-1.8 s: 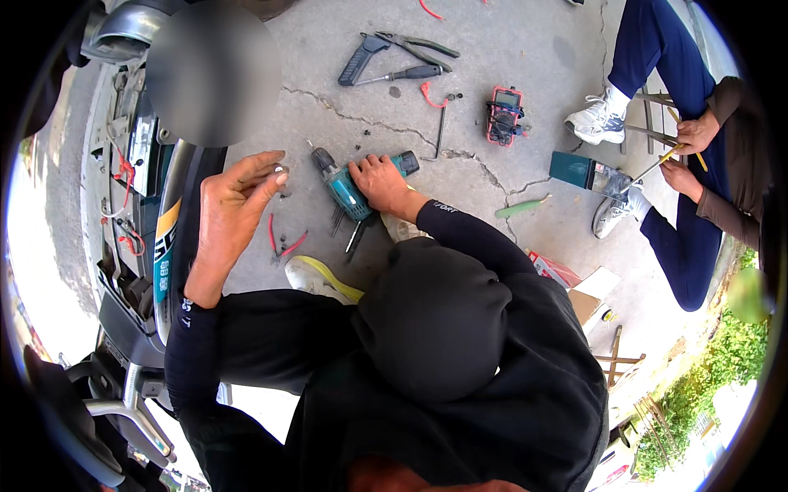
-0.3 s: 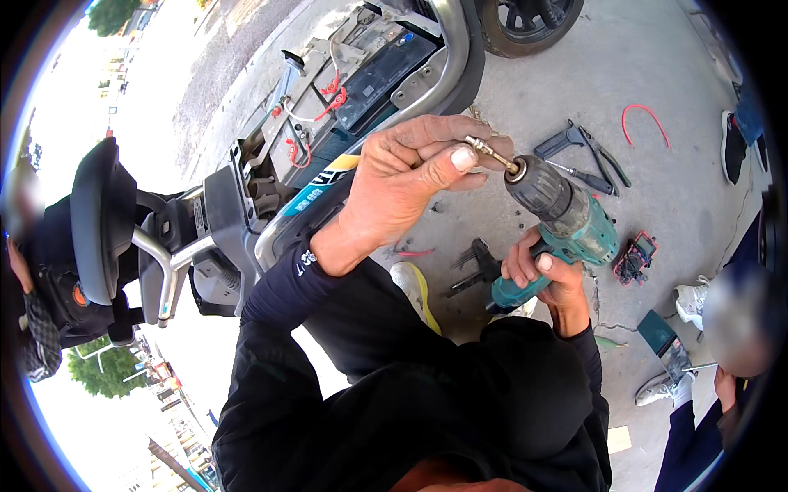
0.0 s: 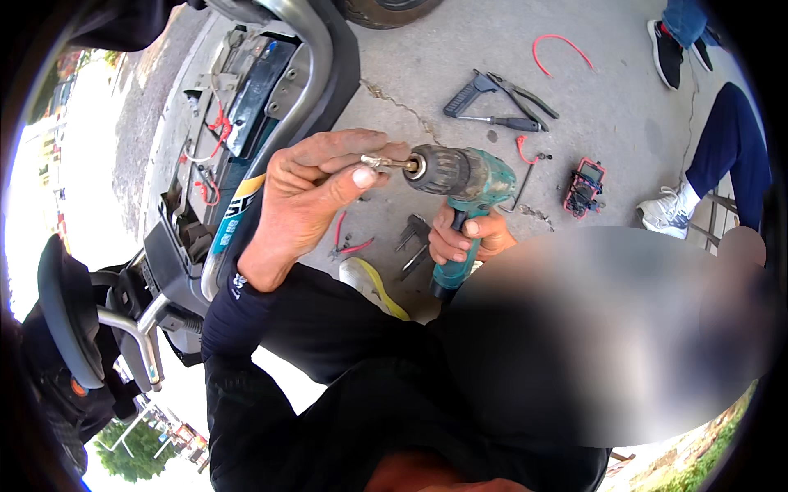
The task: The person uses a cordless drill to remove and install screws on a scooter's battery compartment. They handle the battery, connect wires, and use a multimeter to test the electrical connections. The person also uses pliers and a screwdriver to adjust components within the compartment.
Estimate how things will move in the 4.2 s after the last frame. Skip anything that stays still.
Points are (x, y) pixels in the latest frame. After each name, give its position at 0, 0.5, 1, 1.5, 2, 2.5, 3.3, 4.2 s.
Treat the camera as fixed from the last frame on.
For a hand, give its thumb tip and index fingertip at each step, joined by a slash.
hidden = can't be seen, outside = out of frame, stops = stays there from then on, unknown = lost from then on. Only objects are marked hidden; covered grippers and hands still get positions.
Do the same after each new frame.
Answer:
teal cordless drill: (474, 187) (608, 232) (632, 231) (529, 117) (381, 34) (345, 48) (378, 50) (378, 28)
short red jumper wire with ring terminals: (523, 151) (523, 151) (521, 144) (325, 91) (174, 98) (169, 80) (208, 60) (281, 61)
small metal terminal screw: (367, 160) (637, 213) (651, 202) (420, 52) (232, 19) (211, 53) (233, 44) (279, 65)
left hand: (368, 175)/(378, 133) (510, 149)/(495, 153) (519, 149)/(517, 143) (327, 81)/(350, 87) (184, 80)/(207, 65) (178, 76)/(199, 55) (213, 56)/(233, 38) (289, 68)/(293, 68)
right hand: (474, 228)/(442, 219) (604, 262)/(594, 240) (616, 259)/(610, 241) (518, 170)/(486, 150) (362, 81)/(351, 73) (317, 99)/(322, 84) (339, 94)/(345, 81) (356, 84)/(361, 63)

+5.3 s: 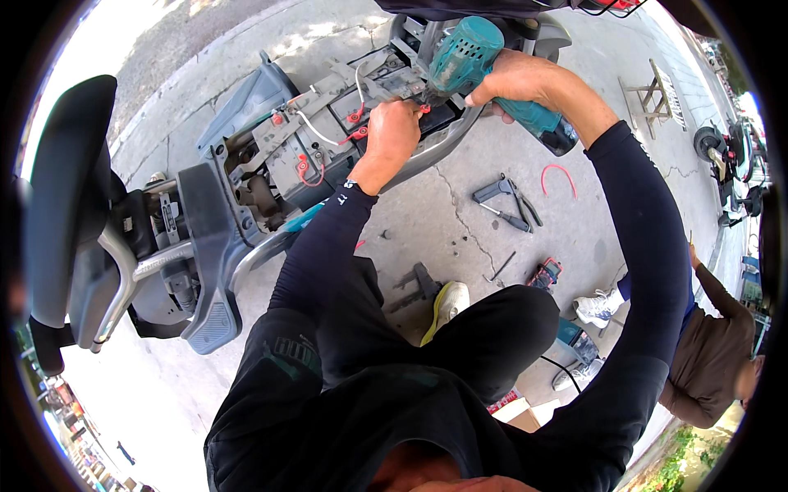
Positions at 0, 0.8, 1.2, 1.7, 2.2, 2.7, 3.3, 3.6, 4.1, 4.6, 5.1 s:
teal cordless drill: (474, 64) (438, 41) (423, 38) (428, 38) (425, 38) (422, 38) (423, 34) (398, 32) (417, 35) (574, 117) (567, 300)
short red jumper wire with ring terminals: (422, 111) (414, 87) (413, 87) (414, 86) (414, 87) (414, 87) (413, 88) (408, 88) (413, 90) (403, 84) (414, 86)
left hand: (418, 112)/(419, 109) (403, 89)/(408, 83) (403, 89)/(404, 85) (404, 91)/(403, 89) (404, 92)/(406, 88) (404, 92)/(406, 90) (404, 93)/(405, 90) (401, 92)/(401, 88) (403, 93)/(406, 92) (392, 76)/(391, 78) (468, 217)/(468, 208)
right hand: (474, 101)/(485, 101) (440, 69)/(455, 61) (439, 70)/(443, 63) (445, 68)/(447, 64) (447, 68)/(448, 64) (443, 65)/(447, 60) (441, 64)/(444, 59) (436, 59)/(435, 45) (451, 63)/(452, 55) (542, 148)/(549, 115) (552, 314)/(558, 303)

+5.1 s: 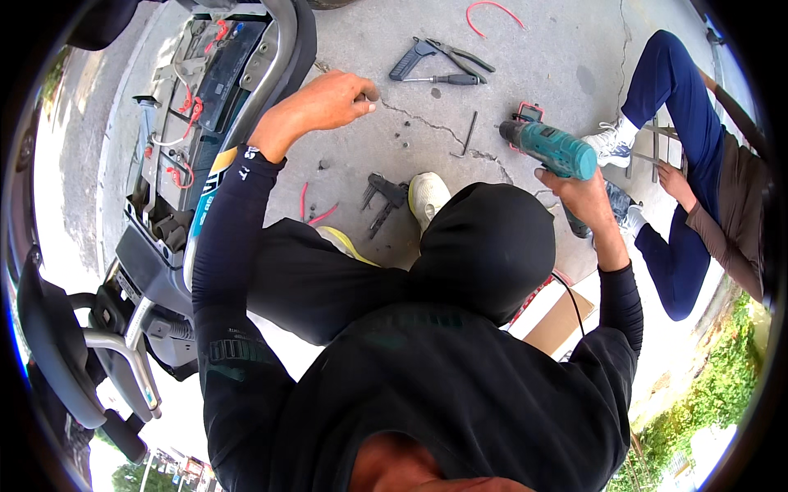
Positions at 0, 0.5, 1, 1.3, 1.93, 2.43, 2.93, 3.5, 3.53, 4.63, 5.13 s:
teal cordless drill: (554, 149) (502, 228) (502, 224) (505, 222) (477, 172) (466, 169) stops
small metal terminal screw: hidden hidden hidden (480, 123) (309, 60) (322, 13) (208, 22) (228, 5) (229, 5) (230, 23) hidden
left hand: (368, 107)/(369, 96) (474, 145)/(479, 133) (495, 137)/(492, 131) (484, 124)/(482, 121) (291, 67)/(308, 45) (306, 20)/(319, 16) (196, 32)/(211, 13) (228, 49)/(234, 35) (229, 49)/(236, 37) (235, 33)/(241, 26) (229, 26)/(239, 22)
right hand: (540, 174)/(545, 156) (505, 247)/(510, 236) (509, 239)/(511, 235) (510, 238)/(513, 234) (492, 186)/(497, 169) (411, 54)/(398, 19) (220, 19)/(204, 15) outside (228, 2)/(230, 1) (238, 21)/(232, 18) (230, 23)/(229, 16)

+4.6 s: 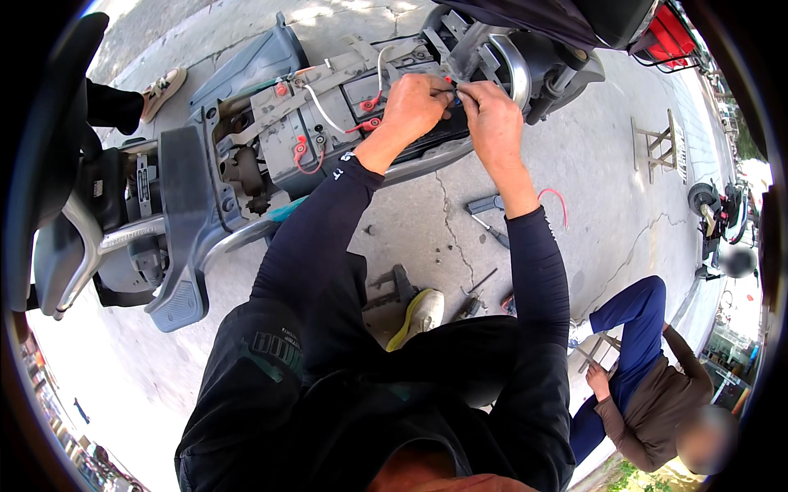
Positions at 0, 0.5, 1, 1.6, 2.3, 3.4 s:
black-handled screwdriver: (495, 234) (495, 234) (495, 234) (489, 230) (577, 207) (517, 134)
left hand: (446, 96)/(449, 92) (449, 86)/(452, 88) (450, 84)/(451, 88) (431, 85)/(435, 83) (439, 90)/(439, 86) (443, 94)/(444, 88)
right hand: (462, 95)/(461, 87) (459, 90)/(462, 84) (474, 105)/(470, 94) (495, 248)/(501, 238) (589, 237)/(598, 224) (526, 151)/(541, 136)

